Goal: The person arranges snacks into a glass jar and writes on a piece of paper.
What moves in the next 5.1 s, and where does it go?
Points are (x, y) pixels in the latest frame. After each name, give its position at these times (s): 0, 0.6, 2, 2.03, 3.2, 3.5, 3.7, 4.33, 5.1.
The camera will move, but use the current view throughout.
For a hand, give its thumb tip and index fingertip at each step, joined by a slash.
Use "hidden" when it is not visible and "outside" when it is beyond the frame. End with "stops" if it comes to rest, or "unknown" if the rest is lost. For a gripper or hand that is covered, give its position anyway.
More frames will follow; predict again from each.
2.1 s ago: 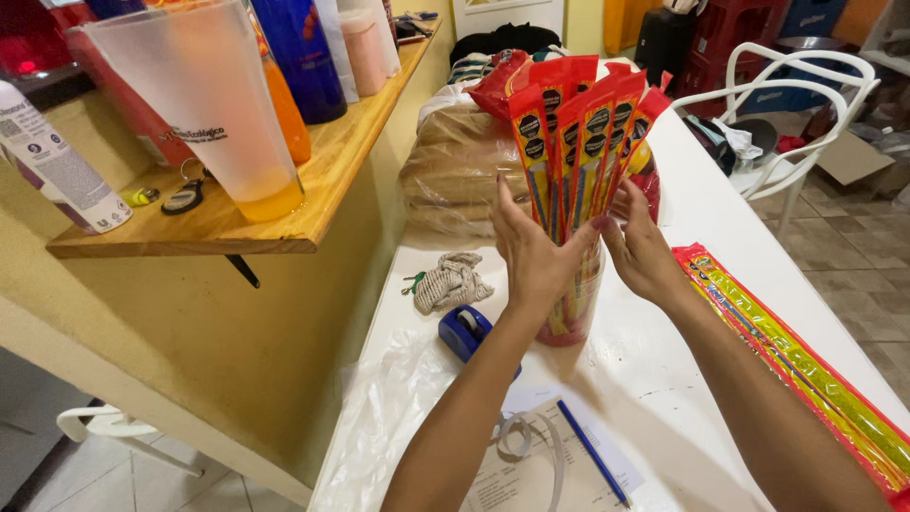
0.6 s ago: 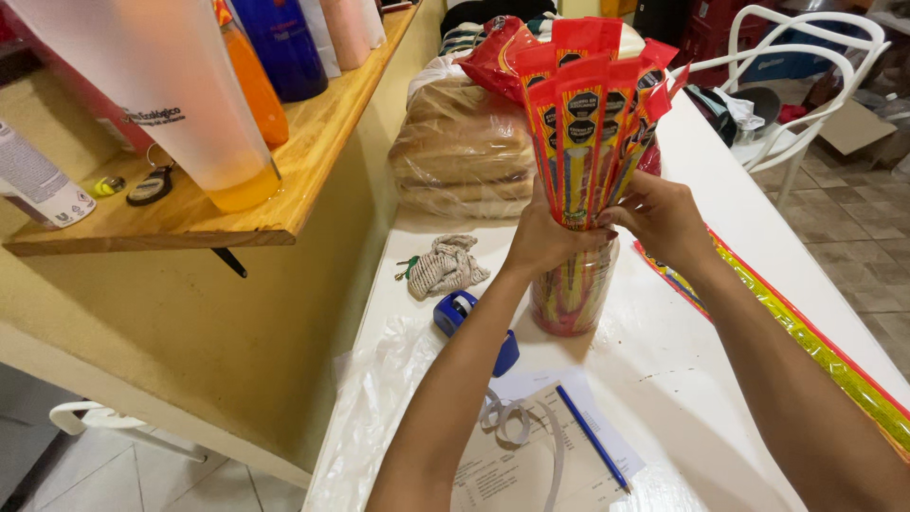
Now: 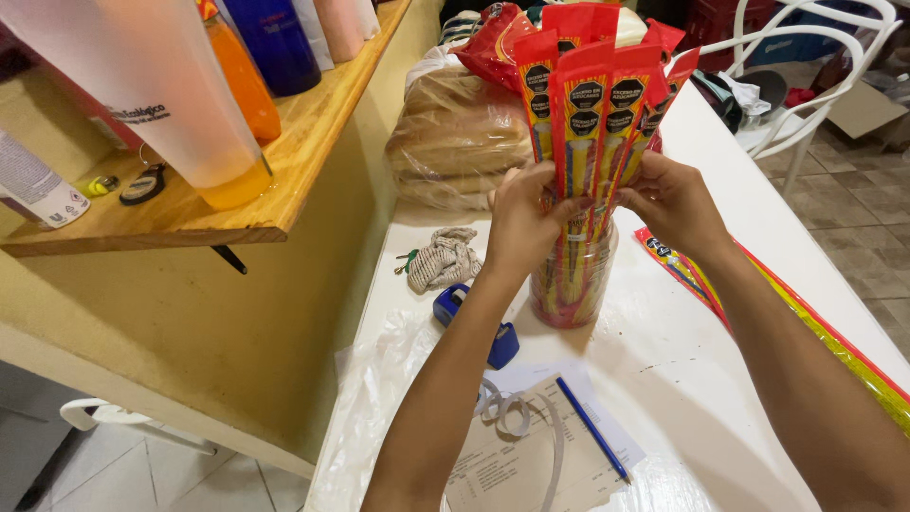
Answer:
left hand: (595, 200)/(571, 188) (587, 207)/(566, 203) (512, 350)/(513, 347) (514, 353)/(515, 352) (614, 182)/(535, 148) (596, 181)/(534, 159) (576, 183)/(540, 163) (623, 213)/(523, 155) (620, 220)/(526, 158)
right hand: (605, 195)/(601, 173) (603, 203)/(601, 185) (606, 445)/(629, 445) (608, 442)/(630, 444) (650, 52)/(632, 33) (612, 138)/(604, 123) (623, 135)/(593, 114) (623, 141)/(592, 123) (652, 36)/(629, 13)

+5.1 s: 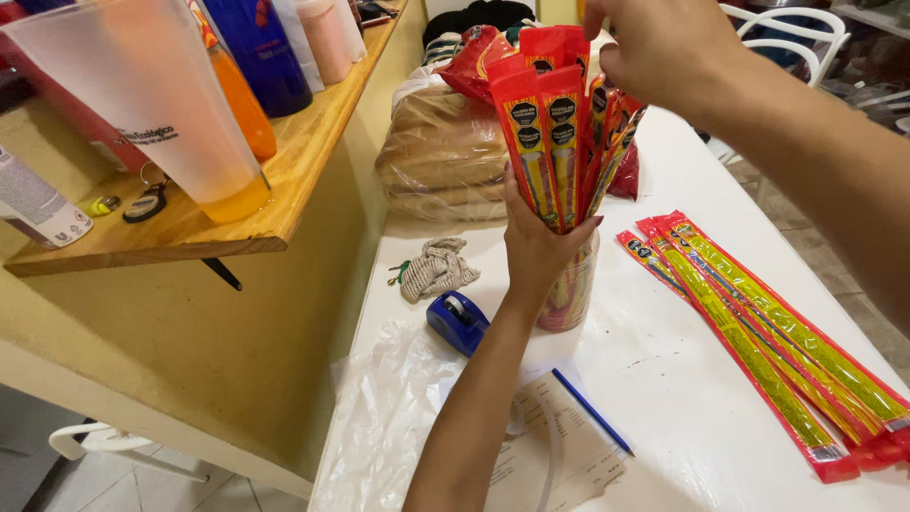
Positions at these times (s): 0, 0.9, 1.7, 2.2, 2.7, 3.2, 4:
right hand: (616, 52)/(595, 32) (616, 107)/(627, 131) (592, 53)/(616, 39) (614, 136)/(603, 103) (623, 87)/(623, 66) (630, 61)/(638, 69) (619, 56)/(627, 46)

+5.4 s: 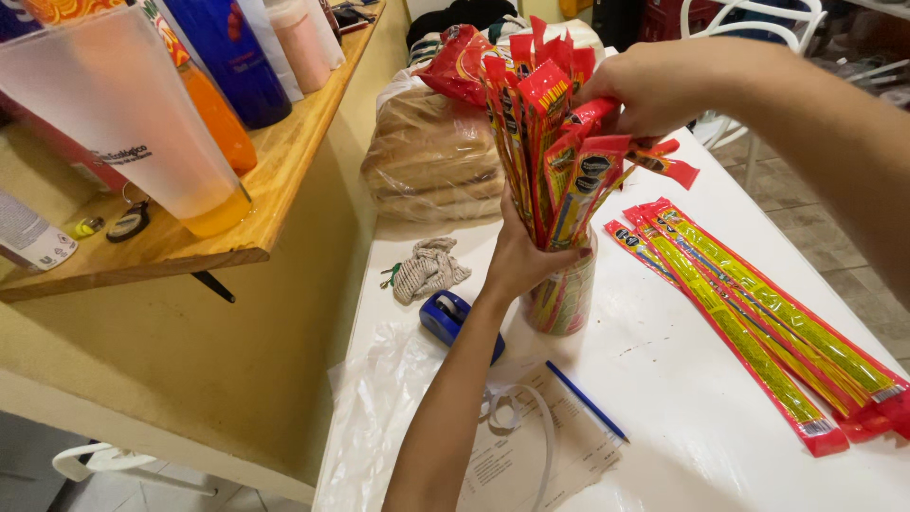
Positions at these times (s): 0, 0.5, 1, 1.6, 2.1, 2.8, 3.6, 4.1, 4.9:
bunch of red and yellow snack packets: (559, 182) (557, 184) (544, 173) (547, 173) (546, 161) stops
blue pen: (586, 401) (586, 401) (586, 401) (586, 401) (587, 397) (828, 346) (687, 457) (766, 396) (749, 420)
long red and yellow snack packet: hidden hidden hidden hidden hidden (733, 310) (659, 367) stops
long red and yellow snack packet: hidden hidden hidden hidden hidden (714, 328) (714, 328) (712, 310) (698, 338)
left hand: (585, 252)/(511, 177) (587, 252)/(520, 183) (586, 225)/(500, 190) (573, 258)/(534, 203) (587, 238)/(511, 207) (539, 304)/(535, 278) (607, 378)/(610, 345) (665, 462)/(679, 398) (683, 477)/(693, 408)
right hand: (619, 132)/(609, 138) (629, 60)/(585, 70) unknown

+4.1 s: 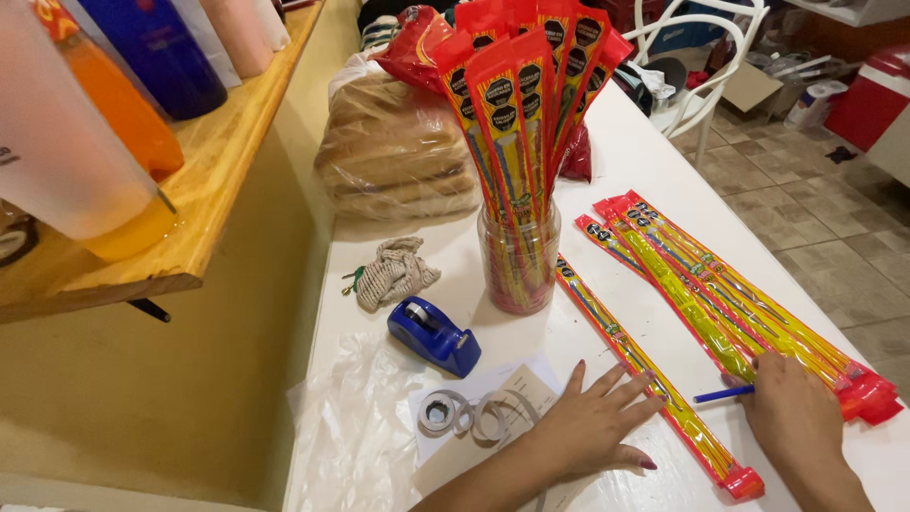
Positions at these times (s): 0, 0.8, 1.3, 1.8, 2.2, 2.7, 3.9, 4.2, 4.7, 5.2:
blue pen: (742, 391) (729, 417) (772, 438) (715, 348) (702, 345) (695, 340) (624, 232) (691, 336) outside outside
long red and yellow snack packet: (647, 373) (645, 371) (645, 369) (637, 364) (639, 372) (637, 392) (641, 386) (632, 361) stops
long red and yellow snack packet: (685, 306) (674, 335) (666, 356) (660, 349) (660, 366) (653, 386) (653, 378) (648, 353) (654, 355) (647, 350)
long red and yellow snack packet: hidden (721, 308) (721, 308) (710, 297) (697, 286) (697, 286) (688, 307) stops
left hand: (653, 468)/(662, 400) (671, 483)/(675, 409) (686, 475)/(682, 393) (702, 404)/(691, 357) (707, 412)/(692, 368) (697, 448)/(688, 397) (695, 428)/(670, 370) (689, 385)/(655, 328) (661, 382)/(648, 336) (582, 473)/(542, 428)
right hand: (730, 377)/(760, 376) (724, 418)/(719, 382) (749, 434)/(741, 397) (712, 333)/(683, 315) (696, 321)/(676, 298) (688, 314)/(675, 293) (601, 216)/(608, 222) (652, 325)/(652, 323) (755, 491)/(749, 465) (650, 459)/(647, 451)

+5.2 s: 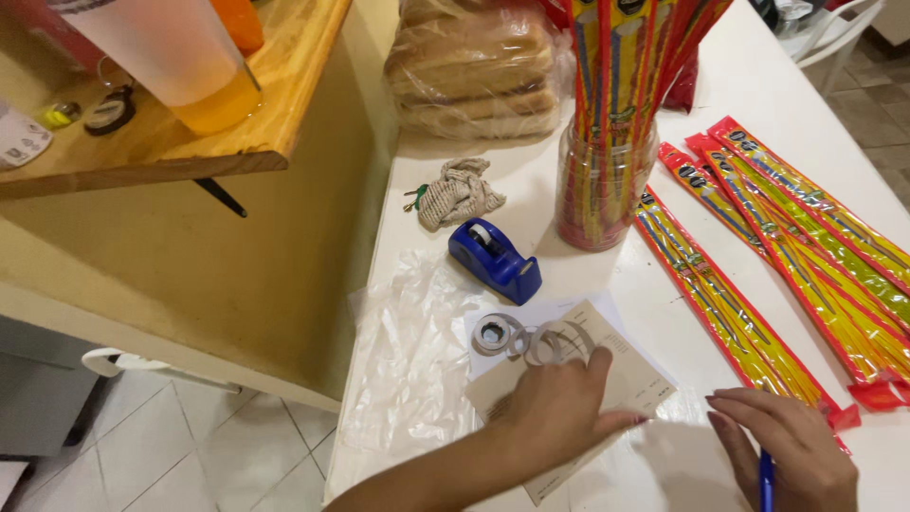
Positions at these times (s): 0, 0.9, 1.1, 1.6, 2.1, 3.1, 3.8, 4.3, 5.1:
blue pen: (766, 476) (693, 488) (726, 504) outside outside (650, 453) (671, 377) (664, 385) (662, 387)
roll of white label tape with loose strip: (536, 341) (549, 331) (548, 334) (551, 334) (554, 332) (544, 343) stops
left hand: (639, 409)/(601, 362) (587, 349)/(548, 290) (581, 344)/(547, 291) (586, 352)/(571, 315) (590, 361)/(572, 310) (569, 389)/(586, 377) (579, 391)/(592, 376) stops
right hand: (718, 408)/(717, 400) (643, 451)/(652, 477) (678, 470)/(686, 488) outside (769, 476)/(776, 466) (627, 424)/(625, 391) (608, 378)/(617, 384) (604, 382)/(612, 387) (603, 383)/(611, 388)

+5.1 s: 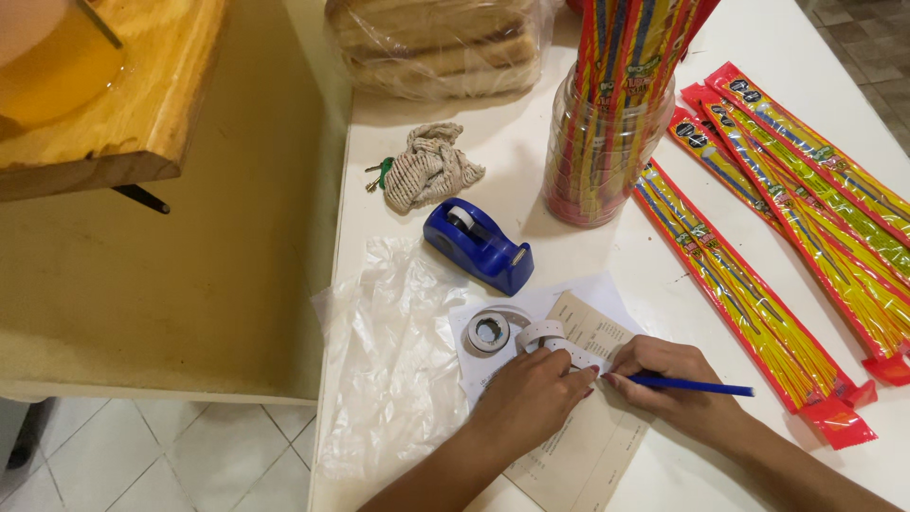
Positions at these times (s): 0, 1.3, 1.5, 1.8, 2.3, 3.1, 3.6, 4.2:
blue pen: (678, 384) (683, 382) (682, 382) (682, 383) (687, 378) (667, 369) stops
left hand: (586, 388)/(592, 371) (588, 390)/(593, 372) (587, 390)/(595, 370) (588, 389)/(593, 373) (588, 390)/(593, 369) (588, 391)/(579, 352) stops
right hand: (611, 382)/(620, 386) (616, 379)/(624, 385) (616, 376)/(623, 383) (616, 376)/(626, 383) (619, 371)/(627, 379) (598, 370)/(612, 378) stops

